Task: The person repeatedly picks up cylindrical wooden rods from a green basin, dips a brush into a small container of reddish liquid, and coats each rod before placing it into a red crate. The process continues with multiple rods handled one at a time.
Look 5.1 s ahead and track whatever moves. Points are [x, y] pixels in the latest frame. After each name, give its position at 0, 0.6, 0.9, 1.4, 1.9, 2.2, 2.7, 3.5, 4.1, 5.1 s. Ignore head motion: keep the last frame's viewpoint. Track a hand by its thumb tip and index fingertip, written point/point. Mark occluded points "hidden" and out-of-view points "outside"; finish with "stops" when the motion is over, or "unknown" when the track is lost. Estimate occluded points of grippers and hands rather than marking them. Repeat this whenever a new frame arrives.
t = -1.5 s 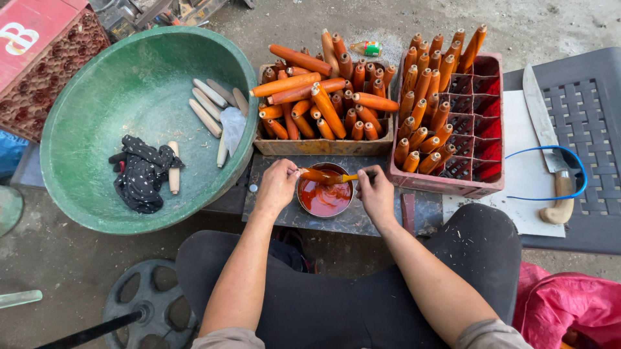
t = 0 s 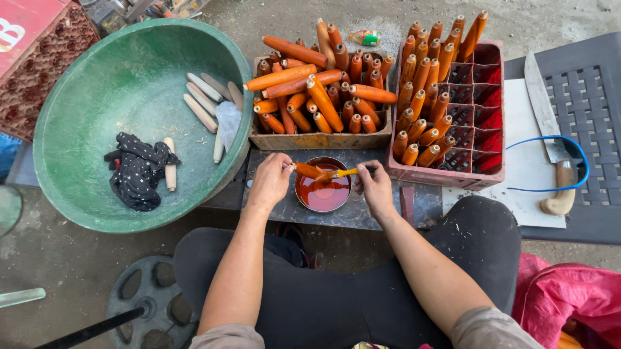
yellow-handled paintbrush: [343, 173] [344, 174] [344, 171] [346, 173] [342, 186] [346, 190] [343, 191] [338, 194] [344, 201] [318, 196]
wooden rod: [311, 172] [313, 173] [311, 172] [311, 173] [366, 108] [478, 57] [445, 76] [451, 69] stops
wooden rod: [200, 112] [200, 112] [200, 112] [200, 112] [200, 112] [200, 112] [200, 112] [200, 112] [196, 122] [303, 150]
left hand: [291, 167]/[288, 163] [292, 167]/[289, 163] [292, 167]/[289, 162] [294, 167]/[289, 163] [363, 102]/[356, 92] [479, 32]/[475, 26] [452, 52]/[454, 46] [218, 106]/[218, 108] [216, 126]/[214, 130] [306, 155]/[296, 129]
right hand: [360, 166]/[359, 168] [351, 169]/[354, 169] [352, 169]/[357, 168] [358, 169]/[359, 171] [355, 189]/[375, 167] [363, 184]/[374, 165] [365, 185]/[373, 167] [355, 192]/[356, 183] [370, 193]/[370, 186] [367, 343]/[350, 322]

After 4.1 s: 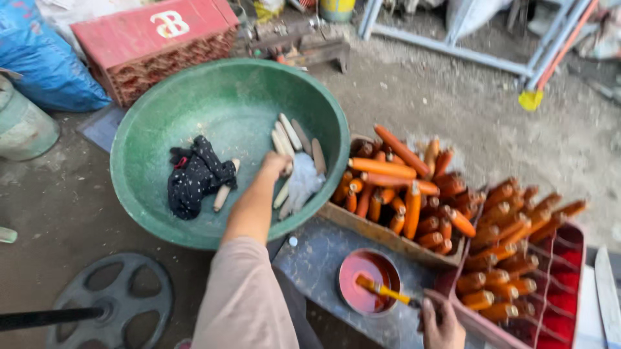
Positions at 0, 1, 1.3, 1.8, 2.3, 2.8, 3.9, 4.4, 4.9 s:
yellow-handled paintbrush: [388, 292] [488, 345] [398, 286] [399, 288] [407, 281] [415, 269] [402, 268] [407, 281] [406, 285]
wooden rod: [278, 145] [385, 230] [368, 244] [360, 244] [370, 251] [375, 265] [380, 268] [373, 263] [370, 262]
left hand: [292, 156]/[288, 158] [386, 236]/[387, 207] [372, 232]/[370, 223] [352, 230]/[350, 219] [352, 234]/[353, 228] [360, 243]/[359, 237] [363, 247]/[362, 242] [353, 242]/[350, 238] [349, 242]/[347, 237]
right hand: [423, 300]/[423, 292] outside [401, 287]/[417, 274] [400, 284]/[407, 283] [416, 277]/[418, 278] [438, 272]/[433, 271] [423, 270]/[419, 271] [417, 275]/[419, 278] [410, 277]/[413, 279]

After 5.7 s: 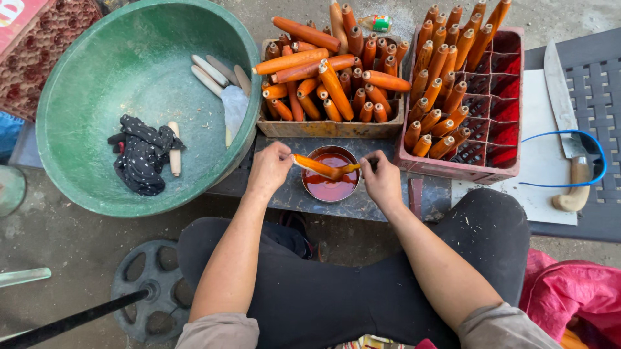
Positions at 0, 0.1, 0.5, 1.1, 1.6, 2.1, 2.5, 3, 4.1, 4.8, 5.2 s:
yellow-handled paintbrush: [351, 168] [354, 166] [355, 166] [344, 161] [346, 159] [352, 166] [354, 169] [348, 155] [355, 157] [346, 157] [348, 156]
left hand: [292, 155]/[288, 151] [292, 155]/[289, 149] [292, 156]/[290, 152] [295, 159]/[294, 154] [296, 160]/[295, 155] [293, 158]/[290, 154] [294, 158]/[292, 152] [298, 157]/[297, 152] [301, 154]/[296, 151] [301, 154]/[300, 151] [303, 155]/[303, 151]
right hand: [361, 160]/[365, 162] [358, 164]/[365, 164] [364, 158]/[368, 160] [366, 153]/[364, 155] [368, 153]/[366, 155] [364, 160]/[367, 162] [353, 168]/[360, 169] [367, 152]/[366, 154] [376, 152]/[375, 154] stops

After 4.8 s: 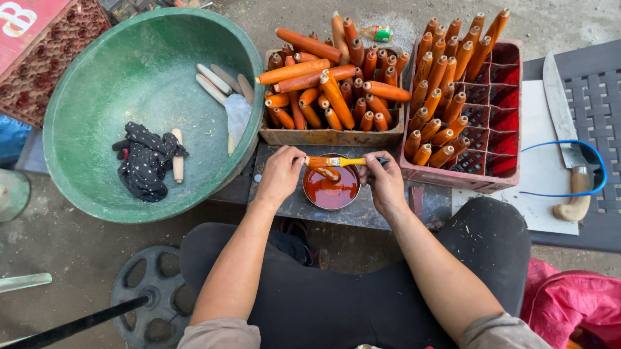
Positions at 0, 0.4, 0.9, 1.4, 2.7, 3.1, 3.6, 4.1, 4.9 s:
yellow-handled paintbrush: [347, 162] [349, 161] [351, 163] [351, 162] [355, 174] [352, 159] [355, 173] [346, 161] [358, 178]
wooden rod: [322, 170] [324, 170] [324, 170] [323, 169] [320, 166] [322, 167] [323, 166] [325, 168] [340, 144]
left hand: [303, 159]/[302, 156] [305, 160]/[305, 156] [306, 160]/[304, 157] [307, 159]/[300, 158] [300, 158]/[296, 156] [299, 158]/[296, 155] [299, 159]/[293, 158] [302, 159]/[295, 158] [321, 131]/[313, 125]
right hand: [372, 157]/[369, 159] [374, 155]/[372, 158] [375, 157]/[373, 159] [375, 157]/[373, 159] [359, 168]/[364, 168] [370, 158]/[368, 160] [358, 170]/[364, 170] [366, 159]/[365, 160] [370, 186]/[387, 173]

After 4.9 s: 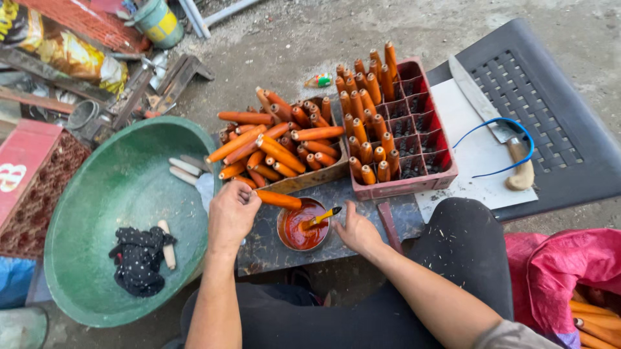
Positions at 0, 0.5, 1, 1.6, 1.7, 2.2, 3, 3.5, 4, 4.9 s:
yellow-handled paintbrush: [321, 217] [329, 224] hidden hidden hidden [315, 225] [324, 213] [326, 211] [323, 204] [318, 201]
wooden rod: [277, 199] [397, 80] [398, 99] [388, 99] [393, 98] [397, 86] stops
wooden rod: [167, 244] [167, 244] [167, 244] [167, 244] [167, 244] [167, 244] [227, 218] [259, 203] [282, 204] [290, 211]
left hand: [257, 192]/[249, 190] [382, 69]/[378, 68] [411, 68]/[403, 68] [377, 85]/[377, 81] [384, 85]/[386, 83] [311, 131]/[304, 128] [260, 166]/[258, 168] [267, 183]/[264, 183] [272, 196]/[270, 193] [276, 208]/[271, 206]
right hand: [333, 221]/[346, 204] [335, 233]/[342, 216] [333, 237]/[336, 224] [329, 247]/[329, 238] [325, 243]/[324, 234] [329, 222]/[330, 218] [331, 209]/[333, 204] [333, 212]/[342, 194] [324, 204]/[328, 199] [327, 189]/[330, 191]

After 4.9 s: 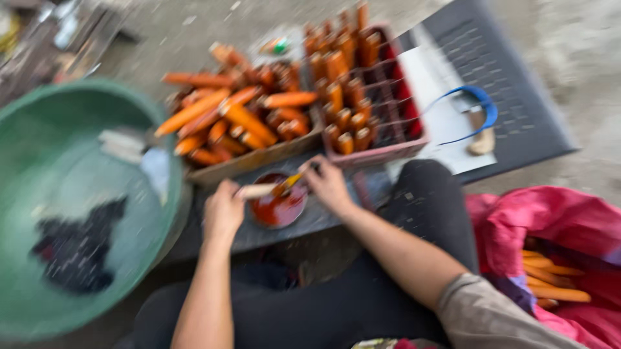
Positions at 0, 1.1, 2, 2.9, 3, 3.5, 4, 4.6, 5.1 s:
wooden rod: [256, 191] [267, 186] [269, 186] stops
right hand: [302, 166]/[304, 168] [310, 167]/[311, 169] [301, 169]/[302, 169] [305, 166]/[309, 168] [304, 172]/[309, 172] [307, 162]/[309, 164] [309, 167]/[310, 168] [308, 169]/[309, 171] [296, 184]/[303, 181]

